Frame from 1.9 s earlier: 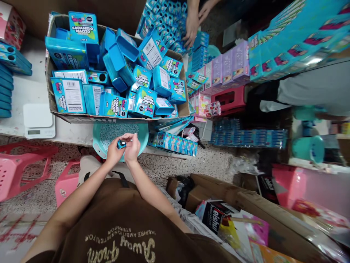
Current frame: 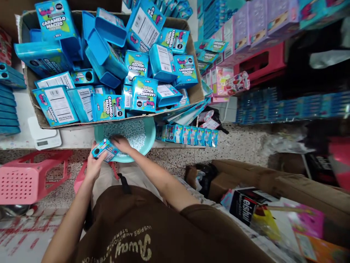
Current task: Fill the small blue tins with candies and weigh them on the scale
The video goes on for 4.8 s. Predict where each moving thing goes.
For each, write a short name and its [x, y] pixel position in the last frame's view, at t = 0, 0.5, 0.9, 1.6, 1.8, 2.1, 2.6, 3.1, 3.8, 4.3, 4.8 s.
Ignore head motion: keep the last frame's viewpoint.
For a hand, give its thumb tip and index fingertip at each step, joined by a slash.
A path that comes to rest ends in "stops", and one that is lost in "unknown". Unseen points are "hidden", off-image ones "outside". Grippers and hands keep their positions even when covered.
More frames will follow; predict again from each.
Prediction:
small blue candy tin: [104, 150] [108, 149] [126, 150] [127, 148] [127, 148] [127, 147] [129, 147] [129, 147] [126, 147] [123, 143] [120, 143]
handful of white candies: hidden hidden [140, 143] [135, 145] [134, 145] [134, 144] [135, 144] [131, 147] hidden hidden hidden
left hand: [106, 152]/[98, 142] [113, 153]/[108, 144] [128, 153]/[127, 144] [129, 151]/[129, 141] [128, 151]/[129, 141] [129, 150]/[129, 140] [131, 150]/[130, 141] [131, 150]/[130, 141] [131, 149]/[128, 140] [126, 147]/[118, 135] [124, 147]/[119, 141]

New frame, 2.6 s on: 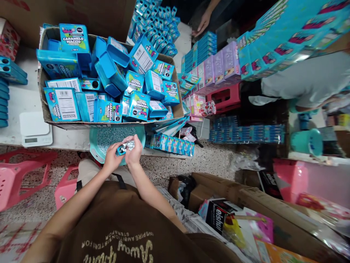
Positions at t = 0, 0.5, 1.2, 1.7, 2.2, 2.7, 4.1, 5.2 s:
small blue candy tin: [122, 150] [122, 150] [120, 150] [116, 146] [114, 145] [116, 147] hidden hidden
small blue candy tin: [63, 104] [63, 104] [63, 104] [63, 104] [63, 104] [63, 104] [62, 105] [6, 147]
left hand: [123, 153]/[124, 144] [124, 153]/[124, 144] [124, 151]/[122, 143] [119, 150]/[113, 138] [117, 149]/[113, 143] [117, 151]/[115, 144] [57, 104]/[54, 88] [6, 160]/outside
right hand: [135, 135]/[129, 142] [134, 136]/[127, 144] [136, 139]/[123, 146] [143, 139]/[136, 144] [127, 137]/[123, 139] [130, 139]/[125, 143] [121, 142]/[120, 142] [124, 139]/[127, 135]

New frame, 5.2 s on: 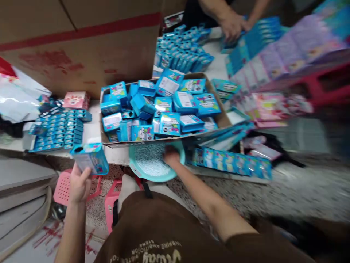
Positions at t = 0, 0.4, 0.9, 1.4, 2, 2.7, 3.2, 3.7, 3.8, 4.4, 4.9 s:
small blue candy tin: [91, 159] [119, 176] [132, 168] [141, 164] [160, 165] [159, 164] [158, 163] [160, 163] [161, 163] [159, 161] [160, 161]
handful of white candies: hidden hidden hidden hidden [171, 160] [166, 159] [165, 157] [167, 157] [169, 157] [162, 156] [163, 155]
left hand: [92, 165]/[87, 156] [123, 181]/[116, 174] [134, 174]/[129, 167] [144, 169]/[141, 161] [154, 169]/[161, 160] [156, 168]/[160, 159] [157, 167]/[160, 158] [159, 167]/[161, 158] [161, 166]/[162, 158] [159, 165]/[160, 156] [161, 163]/[161, 156]
right hand: [163, 154]/[166, 150] [153, 157]/[157, 156] unknown

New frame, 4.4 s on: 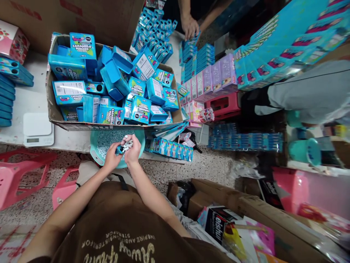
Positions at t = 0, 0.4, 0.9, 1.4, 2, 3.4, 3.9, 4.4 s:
small blue candy tin: [120, 149] [122, 148] [120, 149] [115, 147] [101, 143] [121, 151] stops
left hand: [121, 153]/[123, 144] [123, 151]/[124, 143] [123, 151]/[122, 144] [115, 150]/[114, 143] [107, 146]/[99, 140] [118, 154]/[121, 146] stops
right hand: [134, 135]/[128, 142] [136, 135]/[130, 144] [135, 139]/[127, 149] [130, 142]/[127, 144] [104, 149]/[106, 151] [134, 137]/[127, 144] [136, 138]/[124, 143] [137, 137]/[124, 144]

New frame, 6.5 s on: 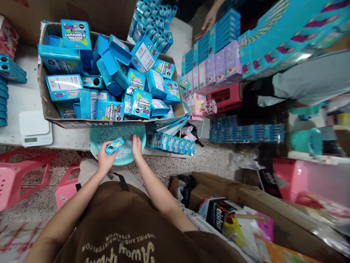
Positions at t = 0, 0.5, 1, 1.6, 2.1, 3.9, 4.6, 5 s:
small blue candy tin: [114, 146] [98, 143] [109, 145] [117, 147] [120, 147] [113, 147] [38, 146] [19, 123]
left hand: [117, 149]/[113, 143] [105, 145]/[94, 140] [112, 147]/[108, 141] [116, 150]/[119, 142] [118, 150]/[120, 142] [110, 153]/[113, 143] [45, 148]/[36, 143] [25, 126]/[12, 119]
right hand: [134, 134]/[129, 135] [102, 148]/[104, 146] [131, 130]/[128, 136] [131, 130]/[126, 136] [134, 131]/[126, 138] unknown

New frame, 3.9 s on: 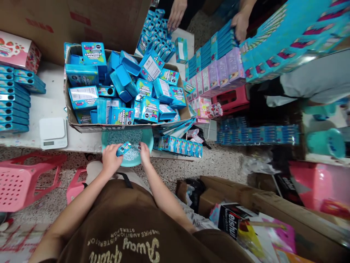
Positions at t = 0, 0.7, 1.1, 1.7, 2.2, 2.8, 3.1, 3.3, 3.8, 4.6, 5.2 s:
small blue candy tin: [124, 149] [58, 149] [41, 128] [43, 109] [65, 100] hidden hidden hidden hidden hidden hidden
small blue candy tin: [104, 111] [104, 111] [104, 111] [104, 111] [104, 111] [105, 107] [106, 103] [98, 89] [118, 150] [123, 150] [130, 151]
handful of white candies: hidden hidden hidden hidden hidden hidden hidden hidden [127, 147] [148, 146] [148, 143]
left hand: [121, 155]/[124, 145] [64, 150]/[57, 145] [47, 130]/[36, 125] [49, 114]/[38, 107] [58, 96]/[56, 94] [105, 114]/[116, 116] [100, 112]/[113, 110] [94, 104]/[102, 93] [120, 153]/[109, 139] [125, 156]/[121, 147] [126, 156]/[130, 147]

